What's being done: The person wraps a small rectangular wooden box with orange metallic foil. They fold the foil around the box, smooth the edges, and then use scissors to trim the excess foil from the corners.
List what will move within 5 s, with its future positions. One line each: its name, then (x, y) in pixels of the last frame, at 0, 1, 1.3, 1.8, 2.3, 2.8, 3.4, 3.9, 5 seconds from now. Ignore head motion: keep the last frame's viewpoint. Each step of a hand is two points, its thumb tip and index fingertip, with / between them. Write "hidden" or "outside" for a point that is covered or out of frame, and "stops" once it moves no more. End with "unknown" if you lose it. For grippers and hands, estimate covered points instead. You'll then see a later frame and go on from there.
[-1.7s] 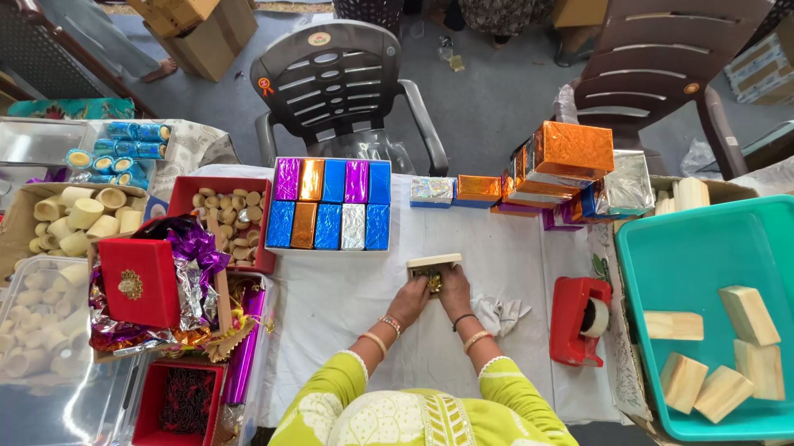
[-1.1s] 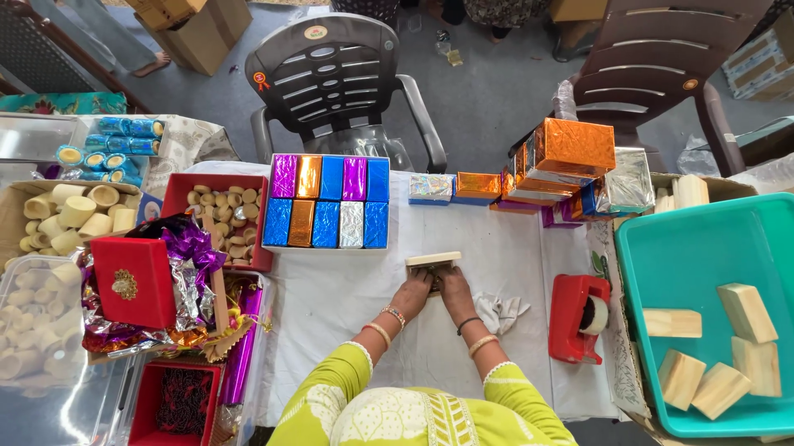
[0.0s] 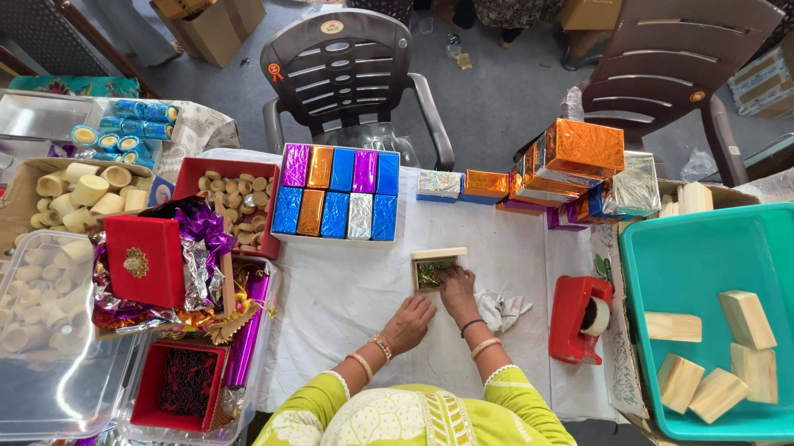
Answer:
shiny green-gold filling: (431, 274) (433, 271) (434, 279) (438, 279) (441, 280) stops
left hand: (424, 323)/(433, 308) (422, 276)/(425, 243) (425, 272)/(432, 256) (435, 285)/(435, 263) (430, 284)/(433, 262) (435, 278)/(435, 260) (440, 310)/(438, 275) (440, 307)/(442, 277) (430, 308)/(439, 282)
right hand: (442, 283)/(436, 272) (437, 283)/(441, 274) (441, 283)/(440, 266) (443, 291)/(445, 277) (450, 275)/(462, 267) (446, 289)/(454, 275) (442, 276)/(442, 273) (458, 302)/(458, 287) (459, 284)/(464, 273)

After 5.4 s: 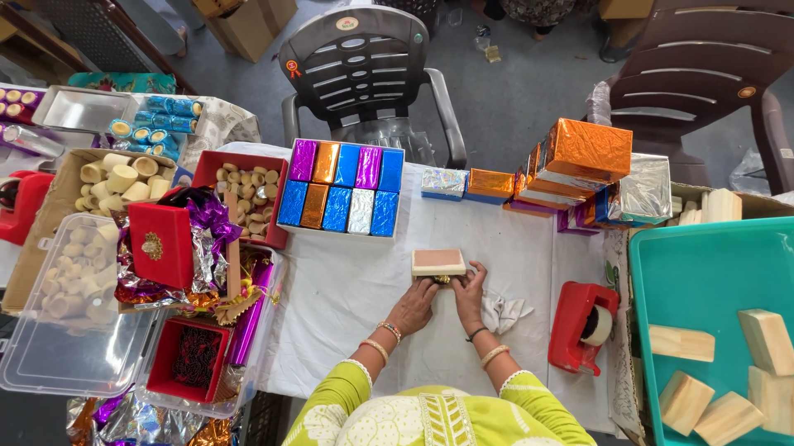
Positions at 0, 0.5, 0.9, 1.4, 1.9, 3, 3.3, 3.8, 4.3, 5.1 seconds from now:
left hand: (428, 307)/(438, 284) (425, 304)/(437, 273) (431, 305)/(437, 276) (429, 302)/(437, 278) (429, 304)/(436, 279) (436, 287)/(447, 272) (443, 293)/(446, 284) (437, 301)/(449, 268) (436, 304)/(442, 283) (431, 308)/(444, 285)
right hand: (452, 276)/(470, 261) (444, 268)/(463, 251) (455, 288)/(465, 268) (457, 264)/(460, 266) (444, 284)/(447, 276) (467, 268)/(459, 269) (456, 270)/(457, 264) (451, 275)/(453, 268) (455, 280)/(452, 267) (449, 268)/(449, 264)

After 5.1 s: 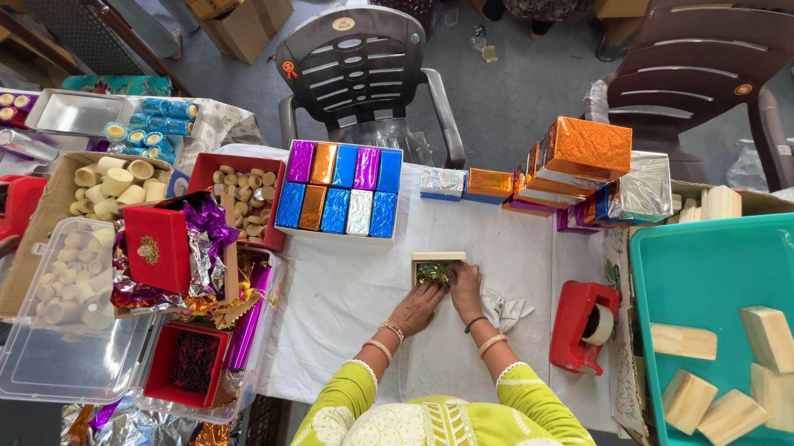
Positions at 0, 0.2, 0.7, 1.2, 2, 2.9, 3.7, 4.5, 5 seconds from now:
small wooden box with hinged lid: (437, 266) (437, 266) (438, 265) (437, 268) (436, 269) (433, 277) (441, 278) (451, 289) (470, 304)
left hand: (431, 311)/(444, 287) (433, 312)/(446, 284) (430, 309)/(436, 283) (433, 309)/(439, 278) (439, 287)/(440, 279) (423, 319)/(430, 308) (432, 301)/(435, 267) (445, 316)/(440, 272) (465, 330)/(464, 287)
right hand: (448, 270)/(448, 266) (449, 271)/(449, 264) (447, 280)/(443, 273) (455, 259)/(456, 244) (447, 280)/(446, 263) (454, 281)/(445, 269) (458, 297)/(453, 282) (462, 308)/(474, 275) (474, 319)/(484, 279)

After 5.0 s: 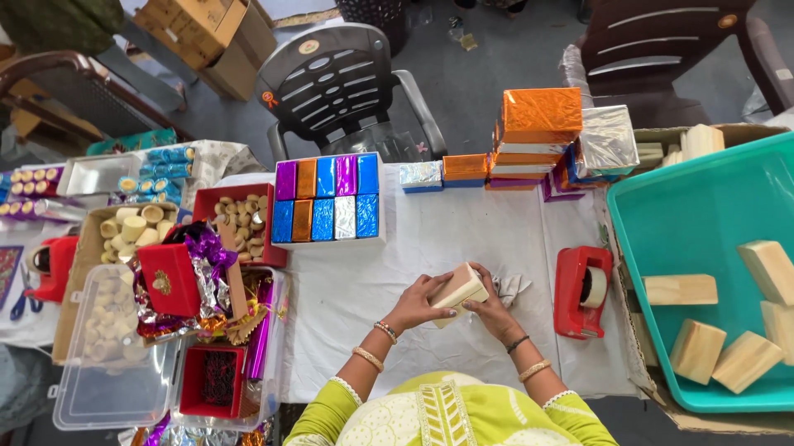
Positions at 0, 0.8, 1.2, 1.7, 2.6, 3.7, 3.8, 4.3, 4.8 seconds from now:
left hand: (454, 316)/(451, 274) (448, 319)/(442, 276) (446, 315)/(442, 274) (446, 310)/(442, 276) (451, 315)/(450, 282) (449, 313)/(465, 303) (450, 312)/(463, 304) (453, 314)/(454, 311) (453, 314)/(456, 302)
right hand: (463, 304)/(471, 264) (456, 307)/(456, 271) (456, 307)/(457, 269) (454, 305)/(458, 269) (461, 296)/(465, 276) (469, 316)/(471, 300) (470, 308)/(472, 300) (476, 297)/(481, 287) (467, 319)/(462, 308)

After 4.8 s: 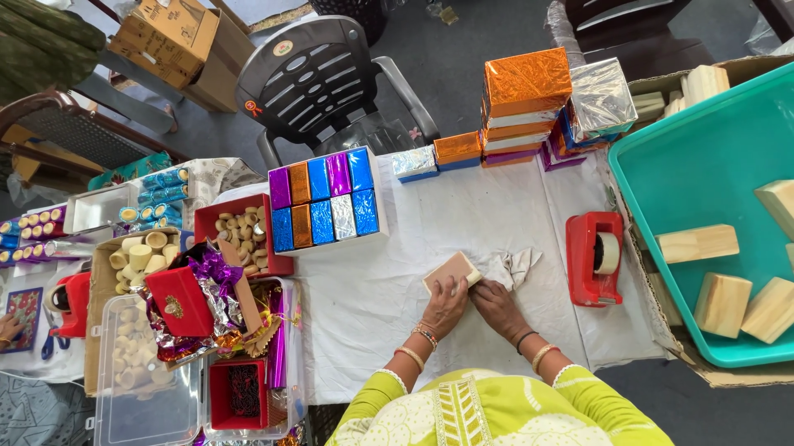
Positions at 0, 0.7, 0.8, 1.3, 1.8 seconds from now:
right hand: (476, 302)/(470, 291) (462, 287)/(464, 276) (463, 293)/(463, 283) (474, 302)/(469, 295) (485, 293)/(494, 288)

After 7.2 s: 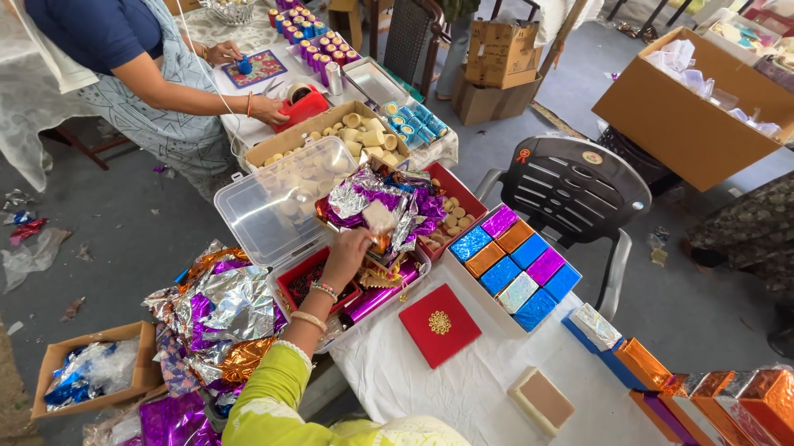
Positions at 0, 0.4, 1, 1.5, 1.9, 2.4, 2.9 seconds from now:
orange metallic foil sheet: (380, 245) (379, 253) (383, 248) (389, 242) (390, 252) (391, 260) (443, 329)
left hand: (370, 242)/(370, 238) (374, 259)/(371, 256) (377, 253)/(374, 247) (373, 251)/(382, 229) (379, 264)/(386, 230) (372, 272)/(388, 237) (372, 268)/(385, 240)

